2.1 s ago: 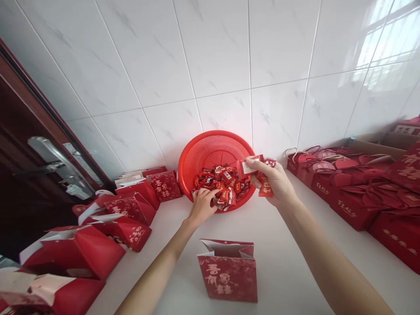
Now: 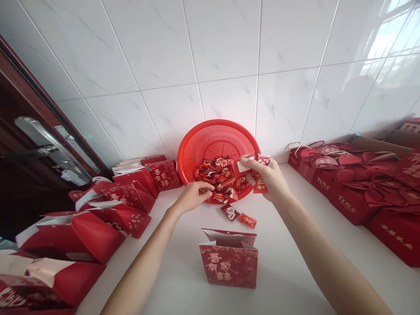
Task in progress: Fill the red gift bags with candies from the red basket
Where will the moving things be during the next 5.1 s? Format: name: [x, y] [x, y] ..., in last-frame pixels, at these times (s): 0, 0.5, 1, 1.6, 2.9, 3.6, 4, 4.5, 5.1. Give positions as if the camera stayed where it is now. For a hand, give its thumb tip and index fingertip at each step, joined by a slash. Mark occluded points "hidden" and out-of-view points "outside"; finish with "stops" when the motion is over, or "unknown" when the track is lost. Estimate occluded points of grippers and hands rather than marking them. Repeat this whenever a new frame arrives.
bunch of red wrapped candies: [255, 170] [240, 174] [247, 169] [255, 166] [252, 167] [246, 171] [241, 180] stops
orange-red wrapped candy: [260, 186] [240, 187] [226, 178] hidden hidden hidden hidden hidden hidden
small red and gold wrapped candy: hidden hidden hidden hidden hidden [213, 182] [214, 173] [216, 175] [217, 180]
left hand: [213, 192]/[217, 191] [247, 196]/[240, 211] [232, 183]/[231, 197] [210, 178]/[208, 184] [212, 200]/[203, 208] [213, 185]/[198, 189] [214, 178]/[209, 172] [219, 182]/[210, 169] [216, 182]/[210, 178]
right hand: [240, 159]/[243, 164] [230, 165]/[233, 169] [232, 161]/[233, 173] [238, 159]/[241, 163] [234, 162]/[239, 164] [229, 174]/[234, 172] [223, 192]/[222, 180] [224, 187]/[217, 170] [227, 186]/[223, 177]

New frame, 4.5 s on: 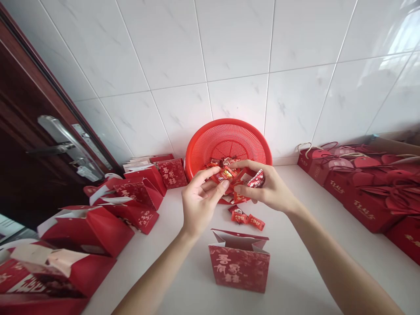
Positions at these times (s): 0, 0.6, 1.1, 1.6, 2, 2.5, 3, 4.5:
bunch of red wrapped candies: [252, 181] [254, 181] [254, 185] [254, 181] [252, 177] [250, 175] [263, 166] [248, 212]
left hand: [230, 182]/[220, 168] [226, 181]/[220, 177] [223, 180]/[218, 168] [226, 185]/[220, 169] [227, 182]/[228, 177] [227, 180]/[225, 177] [211, 177]/[208, 175] [230, 255]/[240, 223]
right hand: [235, 187]/[227, 169] [237, 187]/[234, 177] [245, 195]/[225, 177] [243, 192]/[230, 176] [237, 189]/[233, 172] [235, 183]/[237, 173] [246, 172]/[252, 169] [239, 227]/[232, 216]

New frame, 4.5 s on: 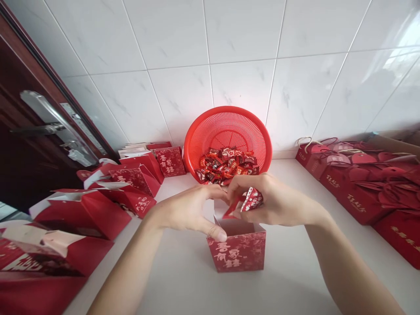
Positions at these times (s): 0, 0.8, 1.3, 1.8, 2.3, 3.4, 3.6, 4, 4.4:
red floral gift bag with Chinese characters: [238, 246] [232, 227] [227, 220] [220, 220] [221, 219] [220, 220] [220, 220] [219, 223] [219, 224]
bunch of red wrapped candies: [248, 200] [226, 191] hidden hidden hidden hidden hidden hidden hidden
left hand: [227, 240]/[239, 210] [225, 212]/[227, 192] [219, 210]/[223, 193] [210, 195]/[219, 199] [218, 196]/[227, 200] [218, 195]/[226, 200] [218, 196]/[226, 201] [213, 201]/[224, 201] [210, 204]/[223, 202]
right hand: [238, 214]/[232, 203] [229, 194]/[221, 193] [250, 167]/[247, 168] [263, 158]/[261, 159] [258, 171]/[248, 165] [254, 175]/[244, 168] [251, 168]/[242, 163] [240, 162]/[234, 159] [228, 171]/[226, 167]

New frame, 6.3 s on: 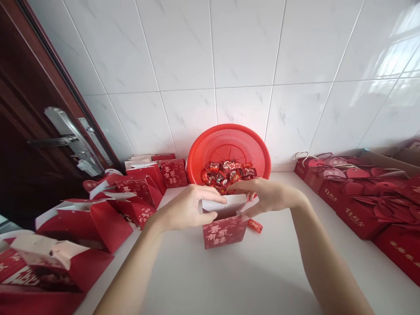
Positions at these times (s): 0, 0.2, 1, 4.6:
red floral gift bag with Chinese characters: [225, 227] [222, 216] [237, 217] [414, 179]
left hand: [215, 212]/[228, 204] [216, 197]/[223, 193] [220, 188]/[219, 179] [212, 199]/[205, 208]
right hand: [241, 218]/[226, 196] [236, 200]/[234, 201] [239, 174]/[239, 180] [245, 244]/[244, 247]

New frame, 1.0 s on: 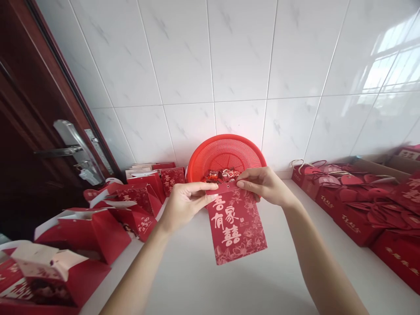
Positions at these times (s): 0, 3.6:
red floral gift bag with Chinese characters: [236, 223] [395, 185]
left hand: [219, 195]/[218, 187] [211, 207]/[205, 215]
right hand: [237, 182]/[237, 187] [245, 252]/[244, 256]

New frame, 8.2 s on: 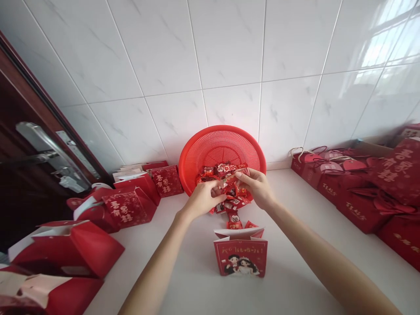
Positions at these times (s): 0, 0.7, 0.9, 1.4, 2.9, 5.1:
clear red and gold candy packet: [230, 183] [242, 180] [240, 182] [239, 182] [246, 180] [241, 182]
dark red and white wrapped candy: hidden hidden [222, 186] [225, 179] [231, 177] hidden
left hand: [227, 195]/[228, 192] [221, 202]/[225, 205] [217, 183]/[218, 183] [218, 176]/[216, 178] [231, 183]/[230, 181] unknown
right hand: [235, 173]/[236, 177] [244, 163]/[239, 172] [240, 168]/[236, 172] [227, 183]/[230, 184] [234, 179]/[242, 186] [231, 174]/[229, 176]

